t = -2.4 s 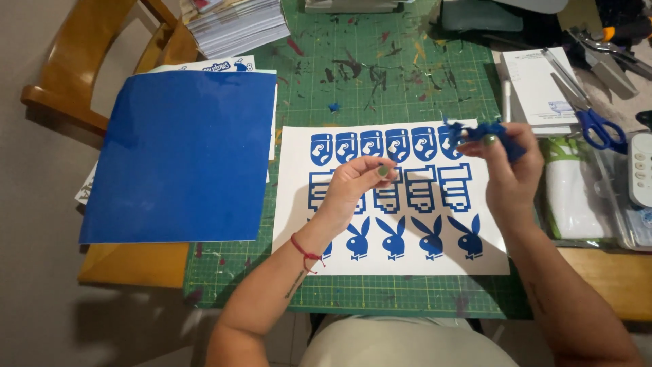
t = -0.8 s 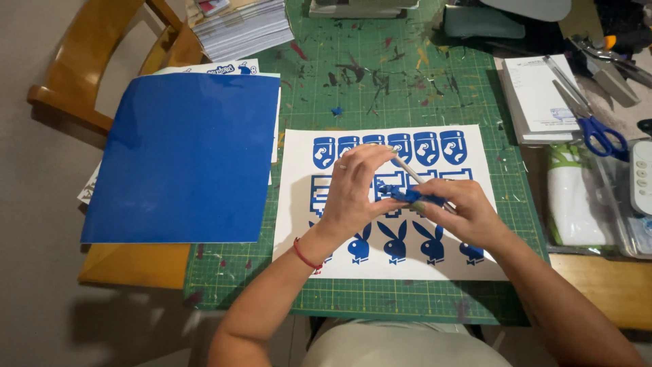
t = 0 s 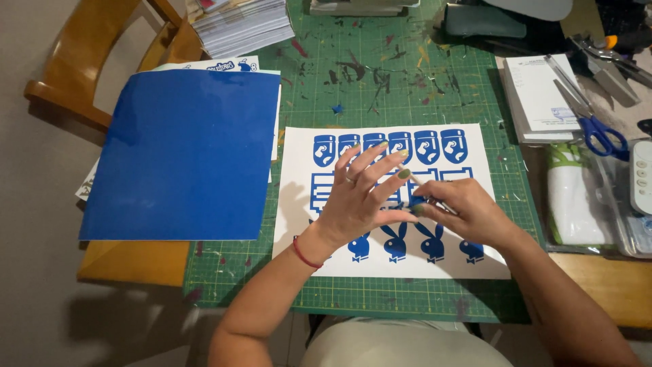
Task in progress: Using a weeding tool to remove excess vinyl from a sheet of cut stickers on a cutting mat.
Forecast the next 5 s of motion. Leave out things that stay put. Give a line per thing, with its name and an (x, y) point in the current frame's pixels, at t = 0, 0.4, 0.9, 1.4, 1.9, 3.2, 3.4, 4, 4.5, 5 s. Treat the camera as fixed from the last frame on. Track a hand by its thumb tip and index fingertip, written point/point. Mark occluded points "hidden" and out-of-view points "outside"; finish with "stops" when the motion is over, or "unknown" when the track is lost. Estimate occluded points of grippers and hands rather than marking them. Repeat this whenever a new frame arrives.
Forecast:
white weeding tool: (424, 188) (426, 192) (427, 203) (431, 213) (431, 210) (457, 153) (457, 152) (455, 153) (455, 154) (431, 164)
crumpled wad of blue vinyl scraps: (414, 203) (412, 205) (417, 211) (415, 215) (417, 212) (437, 171) (437, 171) (434, 172) (432, 173) (414, 169)
left hand: (414, 215)/(413, 177) (417, 216)/(413, 174) (417, 221)/(422, 184) (413, 223)/(427, 187) (417, 228)/(425, 186) (400, 187)/(403, 190) (398, 187)/(406, 186) (400, 190)/(402, 202) (407, 198)/(420, 191) (393, 185)/(433, 175)
right hand: (421, 205)/(414, 199) (418, 209)/(412, 204) (421, 219)/(414, 216) (417, 219)/(412, 214) (415, 222)/(410, 215) (448, 176)/(443, 168) (448, 177)/(444, 167) (445, 180)/(441, 169) (445, 182)/(440, 171) (428, 187)/(417, 178)

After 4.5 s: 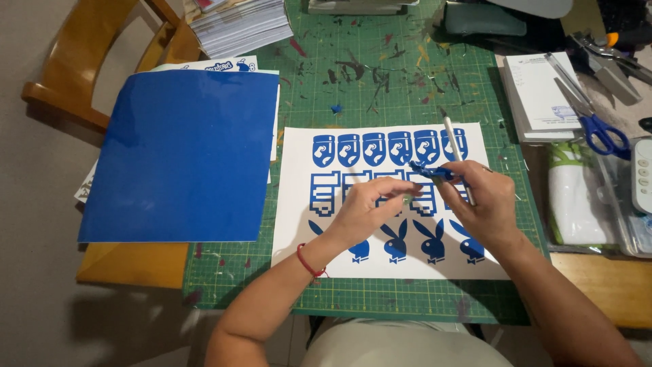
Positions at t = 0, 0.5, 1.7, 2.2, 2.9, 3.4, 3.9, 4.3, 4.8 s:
white weeding tool: (455, 152) (430, 161) (436, 161) (481, 134) (439, 162) (444, 157) (446, 157) (458, 147) (458, 151)
crumpled wad of blue vinyl scraps: (432, 171) (414, 167) (418, 175) (451, 155) (423, 172) (427, 171) (430, 173) (440, 165) (438, 167)
left hand: (407, 197)/(420, 189) (392, 183)/(433, 173) (395, 193)/(433, 180) (363, 173)/(392, 135) (360, 181)/(395, 142) (373, 189)/(401, 145) (378, 196)/(408, 153) (345, 171)/(399, 150) (358, 181)/(389, 146)
right hand: (444, 180)/(440, 169) (428, 185)/(417, 176) (429, 185)/(427, 178) (458, 157)/(462, 152) (434, 182)/(429, 170) (434, 183)/(431, 168) (437, 182)/(434, 171) (446, 174)/(445, 166) (446, 173)/(444, 165)

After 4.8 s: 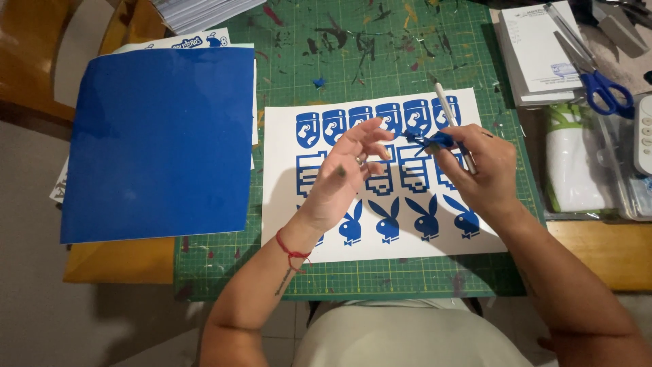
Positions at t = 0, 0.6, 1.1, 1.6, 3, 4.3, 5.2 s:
white weeding tool: (451, 121) (400, 160) (403, 170) (403, 165) (412, 146) (404, 181) (403, 179)
crumpled wad of blue vinyl scraps: (430, 141) (398, 179) (397, 184) (396, 181) (405, 162) (397, 194) (398, 192)
left hand: (342, 164)/(376, 121) (392, 192)/(379, 171) (394, 184)/(390, 148) (395, 183)/(394, 145) (403, 194)/(373, 187) (396, 201)/(382, 176) (396, 193)/(381, 178)
right hand: (438, 146)/(436, 138) (403, 183)/(392, 175) (402, 189)/(391, 179) (401, 186)/(394, 177) (412, 166)/(402, 161) (402, 195)/(394, 191) (403, 196)/(394, 189)

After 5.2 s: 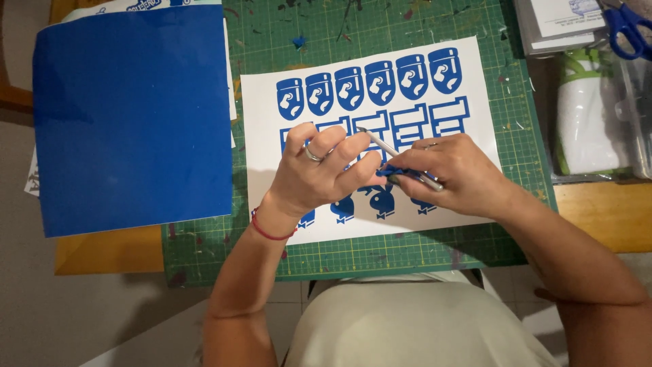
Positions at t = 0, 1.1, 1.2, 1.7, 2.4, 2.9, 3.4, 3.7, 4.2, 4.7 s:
white weeding tool: (398, 157) (398, 161) (399, 158) (422, 119) (430, 114) (420, 159) (395, 139) (397, 142) (415, 98) (457, 111)
crumpled wad of blue vinyl scraps: (393, 172) (404, 174) (402, 171) (404, 135) (415, 129) (396, 169) (393, 165) (382, 157) (362, 141) (369, 140)
left hand: (391, 175)/(373, 160) (396, 177)/(384, 168) (395, 175)/(383, 168) (387, 159)/(389, 157) (397, 180)/(362, 156) (402, 174)/(406, 146) (392, 153)/(401, 147) (385, 146)/(392, 144) (361, 136)/(365, 139) (370, 140)/(372, 132)
right hand: (398, 176)/(388, 169) (394, 181)/(392, 178) (393, 177)/(391, 174) (415, 136)/(404, 134) (437, 121)/(423, 129) (403, 169)/(394, 174) (394, 164)/(380, 152) (401, 159)/(375, 141) (437, 113)/(407, 103) (453, 121)/(435, 111)

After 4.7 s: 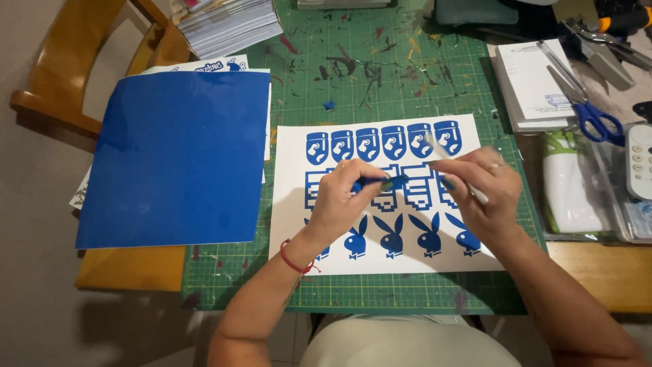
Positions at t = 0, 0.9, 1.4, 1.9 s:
white weeding tool: (453, 166) (440, 188) (434, 186) (428, 192)
crumpled wad of blue vinyl scraps: (381, 183) (399, 184) (397, 192) (391, 194)
left hand: (382, 184)/(384, 177) (403, 197)/(409, 170) (403, 196)/(407, 186) (402, 197)/(408, 191)
right hand: (451, 173)/(436, 165) (428, 183)/(422, 172) (421, 192)/(420, 169) (414, 195)/(411, 179)

